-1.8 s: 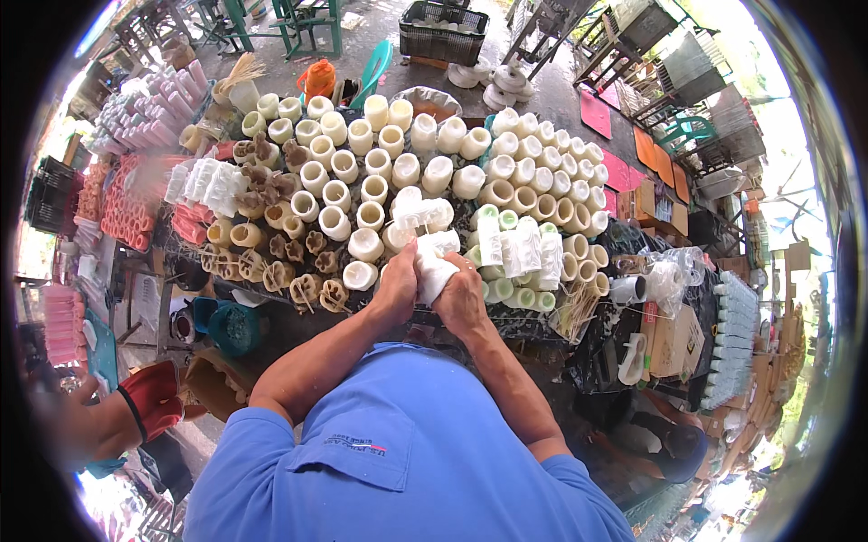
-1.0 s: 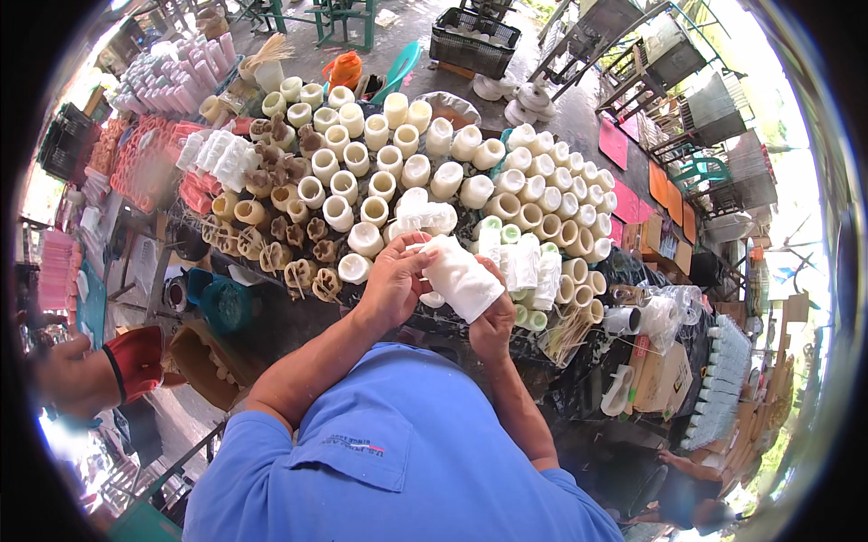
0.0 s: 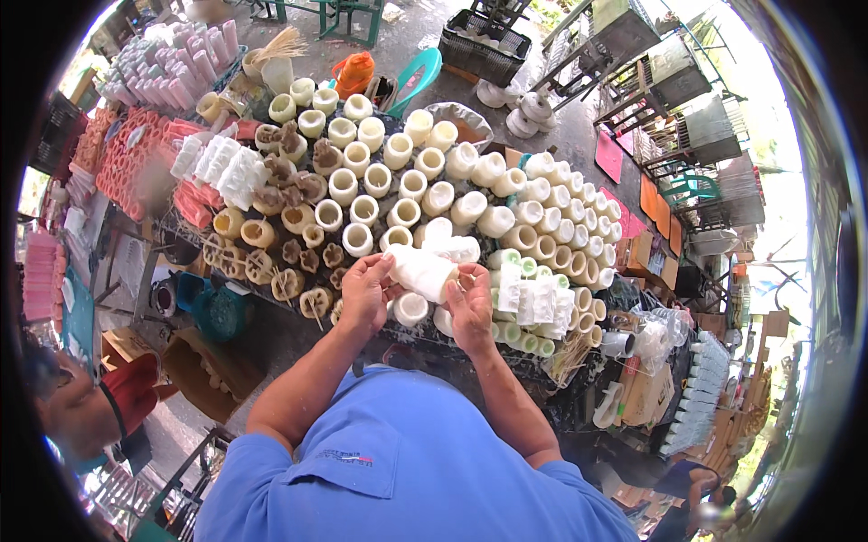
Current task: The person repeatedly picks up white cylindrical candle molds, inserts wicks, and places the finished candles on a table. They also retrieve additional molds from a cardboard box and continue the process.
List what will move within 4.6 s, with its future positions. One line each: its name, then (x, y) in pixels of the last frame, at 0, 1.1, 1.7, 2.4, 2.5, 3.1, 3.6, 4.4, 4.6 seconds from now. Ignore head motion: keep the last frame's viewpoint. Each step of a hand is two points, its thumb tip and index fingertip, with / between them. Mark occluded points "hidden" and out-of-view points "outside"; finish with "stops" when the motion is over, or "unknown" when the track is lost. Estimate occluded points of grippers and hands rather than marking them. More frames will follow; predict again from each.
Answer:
white cylindrical candle mold: (422, 272) (390, 115) stops
white carved candle: (452, 249) (452, 249) (452, 249) (452, 249) (452, 249) (452, 249) (456, 250) (468, 274) (485, 292)
white carved candle: (458, 287) (458, 287) (458, 287) (458, 287) (458, 287) (458, 287) (455, 289) (501, 336) (566, 348)
left hand: (386, 255)/(389, 254) (339, 207)/(337, 204) (338, 228)/(336, 221) (340, 240)/(336, 234) (341, 241)/(337, 236) (350, 256)/(346, 248) (435, 270)/(443, 246) (472, 287)/(476, 269) (504, 295)/(497, 286)
right hand: (448, 281)/(456, 265) (408, 112)/(412, 86) (466, 183)/(468, 150) (463, 182)/(468, 152) (464, 183)/(469, 152) (473, 197)/(476, 176) (459, 301)/(453, 282) (513, 320)/(515, 308) (565, 337)/(572, 326)

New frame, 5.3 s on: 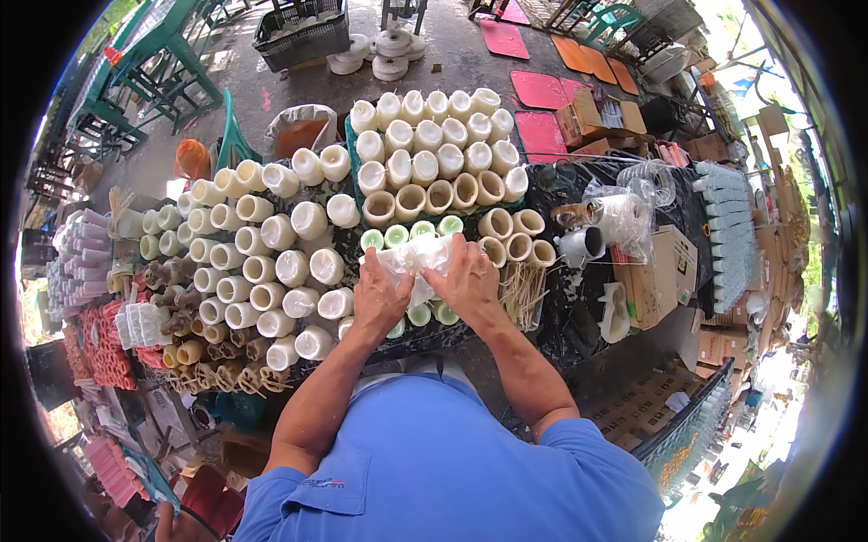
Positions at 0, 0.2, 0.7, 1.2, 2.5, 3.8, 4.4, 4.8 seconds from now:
white carved candle: (392, 268) (387, 270) (384, 271) (381, 278) (374, 281) stops
white cylindrical candle mold: (372, 178) (372, 178) (372, 178) (372, 178) (364, 174) (302, 342) (312, 344) (321, 340)
left hand: (413, 275)/(368, 248) (412, 280)/(364, 253) (401, 271)/(353, 248) (382, 279)/(346, 266) (359, 313)/(339, 302) (287, 321)/(295, 318) (299, 340)/(309, 329) (296, 333)/(307, 338)
right hand: (427, 275)/(457, 241) (423, 278)/(457, 236) (488, 221)/(510, 207) (393, 189)/(390, 163) (388, 170)/(363, 156) (298, 353)/(316, 318) (320, 339)/(324, 333) (344, 331)/(344, 338)

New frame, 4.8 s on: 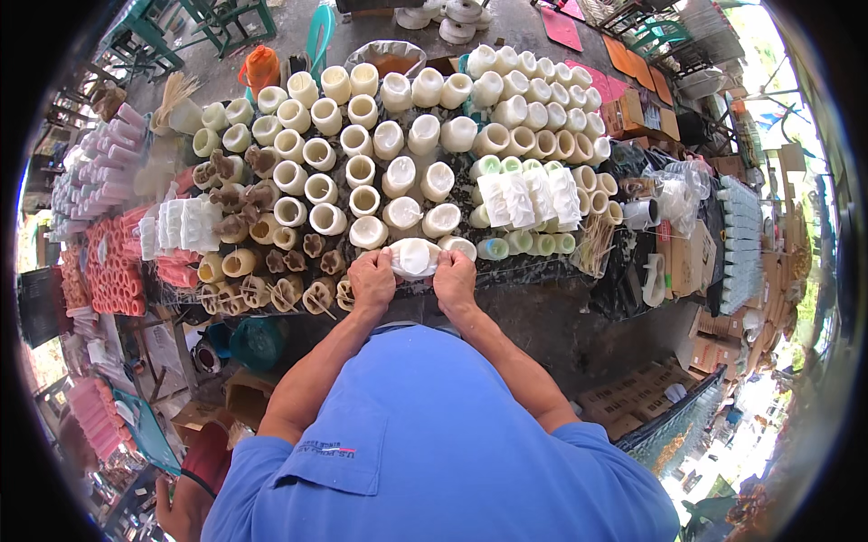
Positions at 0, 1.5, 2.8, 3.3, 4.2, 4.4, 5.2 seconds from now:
white cylindrical candle mold: (414, 257) (435, 242) (342, 153) (345, 231) (452, 220) (457, 230) (445, 197)
white carved candle: hidden hidden (438, 257) (583, 134) (546, 138) stops
left hand: (386, 247)/(393, 256) (408, 214)/(424, 208) (309, 126)/(304, 142) (308, 200)/(307, 219) (423, 174)/(435, 179) (445, 180)/(446, 194) (444, 216)/(432, 201)
right hand: (440, 251)/(435, 260) (475, 239)/(456, 207) (455, 284)/(411, 233) (577, 138)/(581, 116) (489, 218)/(448, 182) (462, 229)/(445, 201) (458, 192)/(451, 176)

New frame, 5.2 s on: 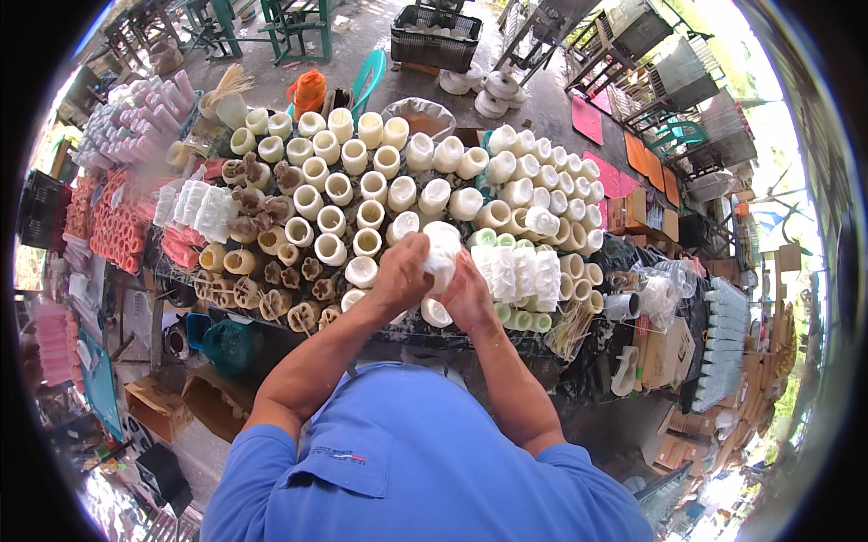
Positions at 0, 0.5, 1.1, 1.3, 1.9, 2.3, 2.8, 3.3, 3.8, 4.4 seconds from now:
white cylindrical candle mold: (439, 256) (503, 177) (501, 177) hidden hidden hidden hidden hidden hidden hidden
left hand: (434, 273)/(427, 257) (377, 331)/(366, 317) (321, 384)/(311, 376) (287, 399)/(280, 395) (304, 439)/(306, 443) (294, 443)/(297, 446) (233, 436)/(238, 439) (252, 448)/(257, 452) (260, 470)/(265, 472) (199, 465)/(202, 468)
right hand: (452, 254)/(449, 239) (508, 183)/(501, 169) (505, 190)/(503, 159) (476, 196)/(483, 173) (308, 345)/(302, 329) (278, 338)/(274, 318) (253, 365)/(251, 344) (257, 359)/(259, 339) (271, 359)/(279, 350) (197, 401)/(206, 397)

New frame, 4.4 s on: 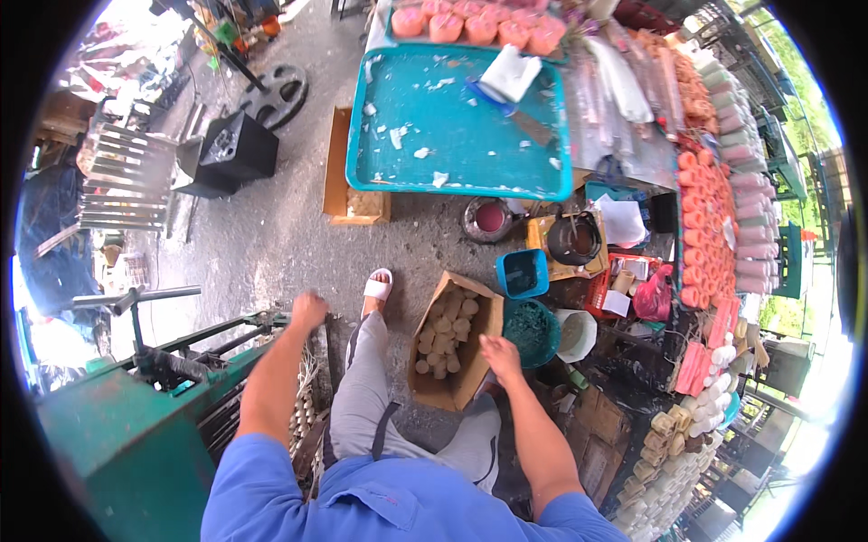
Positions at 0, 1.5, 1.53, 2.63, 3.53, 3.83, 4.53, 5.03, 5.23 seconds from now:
long cardboard box of wax pieces: (355, 190) (369, 323) (380, 334) outside (542, 526) (531, 497) (538, 505) stops
left hand: (327, 303)/(317, 299) (308, 277)/(304, 273) (316, 287)/(312, 282) (591, 519)/(593, 515) (551, 499)/(552, 496) (543, 462)/(542, 461) (523, 452)/(526, 441) stops
right hand: (479, 337)/(480, 342) (334, 363)/(332, 376) (340, 374)/(336, 385) (542, 496)/(543, 495) (506, 510)/(504, 508) (492, 478)/(490, 479) (528, 468)/(523, 473) (530, 462)/(522, 463) (532, 464)/(522, 463)

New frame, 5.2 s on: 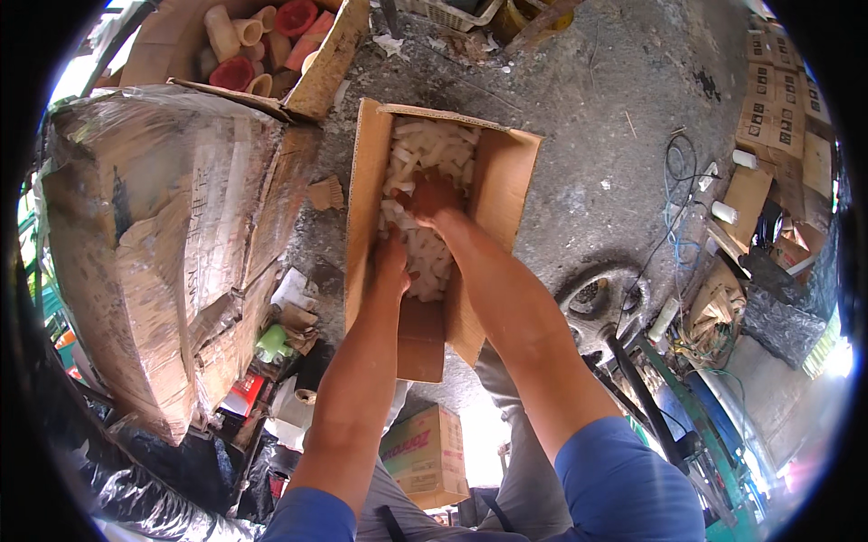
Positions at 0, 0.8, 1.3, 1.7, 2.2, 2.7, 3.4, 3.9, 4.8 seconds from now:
handful of small white wax pieces: (400, 217) (418, 233) (442, 281) outside hidden hidden (162, 501) (155, 504) (184, 431)
left hand: (392, 222)/(392, 236) (386, 210)/(404, 213) (438, 274)/(441, 273) outside unknown
right hand: (395, 189)/(421, 176) (394, 192)/(409, 203) (451, 267)/(435, 260) outside unknown

